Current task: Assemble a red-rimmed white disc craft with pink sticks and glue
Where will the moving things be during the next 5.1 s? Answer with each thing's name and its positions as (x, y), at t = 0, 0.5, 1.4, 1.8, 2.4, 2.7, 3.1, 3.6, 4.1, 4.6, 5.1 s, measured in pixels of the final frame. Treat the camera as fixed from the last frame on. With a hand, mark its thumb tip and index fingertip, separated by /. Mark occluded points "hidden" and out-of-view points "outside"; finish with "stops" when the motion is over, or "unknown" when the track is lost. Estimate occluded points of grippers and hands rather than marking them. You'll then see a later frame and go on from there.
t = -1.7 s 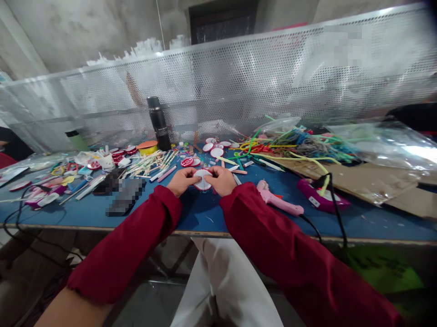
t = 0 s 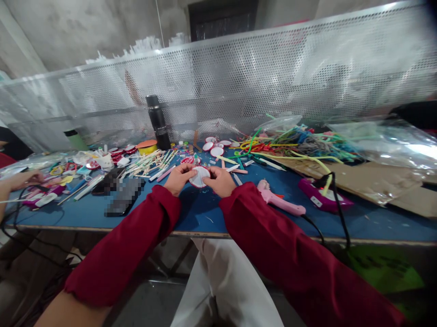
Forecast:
red-rimmed white disc: (199, 176) (201, 174) (201, 173) (201, 173) (190, 171) (188, 183) (192, 191) stops
left hand: (199, 172)/(196, 170) (201, 175)/(199, 170) (202, 179)/(201, 168) (201, 177)/(201, 168) (191, 175)/(189, 165) (186, 185)/(187, 171) (185, 185)/(190, 179) (167, 175)/(171, 178) (168, 154)/(170, 160) (169, 170)/(168, 169) (180, 159)/(184, 154)
right hand: (204, 179)/(202, 176) (206, 178)/(205, 176) (206, 176)/(206, 175) (205, 176)/(206, 176) (240, 197)/(236, 196) (247, 207)/(242, 205) (248, 214)/(242, 211) (274, 203)/(273, 196) stops

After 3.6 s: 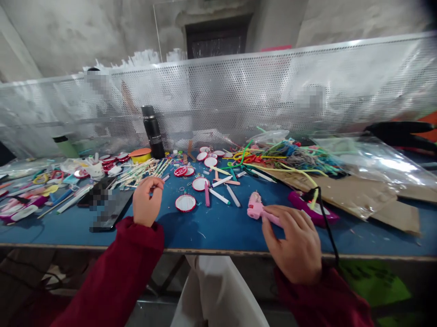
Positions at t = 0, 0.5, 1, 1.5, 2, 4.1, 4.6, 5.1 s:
thin wooden stick: hidden hidden hidden hidden hidden (175, 164) (174, 162) (168, 153)
left hand: (159, 188)/(162, 190) (161, 165)/(162, 171) (161, 181)/(161, 179) (173, 169)/(177, 164) (179, 162)/(182, 161) (174, 170)/(175, 169) (175, 168)/(175, 172) (172, 157)/(172, 159)

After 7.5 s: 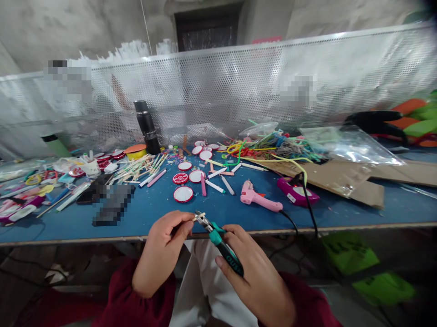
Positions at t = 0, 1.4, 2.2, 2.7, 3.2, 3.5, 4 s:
thin wooden stick: (199, 216) (202, 221) (186, 223) (192, 220) (192, 222) (192, 221) hidden
green-handled cutting pliers: (217, 236) (215, 244) (205, 243) (209, 239) (208, 240) (208, 239) (210, 236)
left hand: (192, 222)/(196, 222) (194, 225)/(199, 226) (175, 195)/(202, 199) (186, 193)/(209, 206) (185, 196)/(206, 211) (184, 195)/(202, 204) (175, 195)/(181, 192)
right hand: (222, 255)/(217, 245) (227, 273)/(213, 234) (206, 275)/(198, 254) (209, 272)/(200, 246) (207, 272)/(199, 251) (210, 275)/(200, 253) (211, 277)/(199, 245)

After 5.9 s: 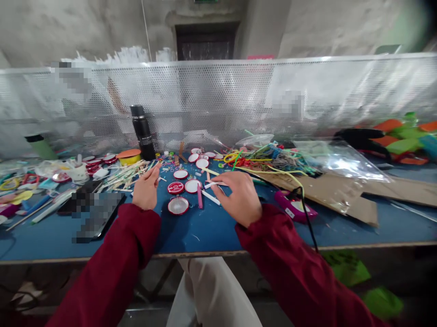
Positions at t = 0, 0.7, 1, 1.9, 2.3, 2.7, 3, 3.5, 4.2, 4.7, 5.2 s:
red disc with white print: (175, 188) (175, 188) (175, 188) (175, 188) (175, 188) (177, 187) (164, 177) stops
thin wooden stick: hidden hidden hidden (198, 254) (198, 247) (208, 241) (208, 228) (203, 221) (193, 204) stops
pink hot glue gun: (256, 213) (256, 213) (256, 213) (256, 213) (256, 213) (256, 213) (256, 213) (256, 213) (252, 212) (271, 196) (225, 225)
left hand: (158, 170)/(161, 166) (204, 234)/(204, 232) (212, 247)/(213, 245) (197, 248)/(194, 264) (180, 206)/(181, 201) (178, 192)/(180, 183) (169, 179)/(169, 167) (201, 223)/(204, 220) (191, 205)/(190, 205) stops
right hand: (213, 185)/(212, 182) (203, 243)/(202, 237) (208, 251)/(213, 257) (198, 257)/(196, 259) (204, 248)/(201, 253) (214, 242)/(212, 247) (214, 230)/(210, 232) (208, 222)/(205, 223) (260, 219)/(253, 206) (264, 208)/(260, 193) (224, 233)/(218, 228)

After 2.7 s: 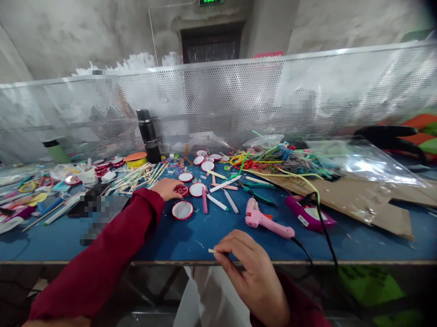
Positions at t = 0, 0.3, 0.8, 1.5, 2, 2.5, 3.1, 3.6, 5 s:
red disc with white print: (181, 191) (168, 180) stops
thin wooden stick: (212, 251) (212, 236) (206, 228) (197, 210) (195, 207) (194, 208) stops
pink hot glue gun: (265, 221) (265, 221) (265, 221) (260, 218) (281, 203) (229, 233) (230, 233) (233, 228) (226, 227)
left hand: (182, 196)/(185, 186) (173, 182)/(173, 170) (204, 230)/(208, 227) (194, 210)/(193, 210) (193, 208)/(192, 208) (192, 208)/(192, 207) stops
right hand: (218, 252)/(215, 257) (218, 238)/(213, 240) (212, 229)/(209, 231) (269, 226)/(261, 212) (272, 216)/(268, 199) (229, 242)/(223, 236) (225, 238)/(221, 236) (230, 244)/(226, 224) (237, 247)/(224, 236)

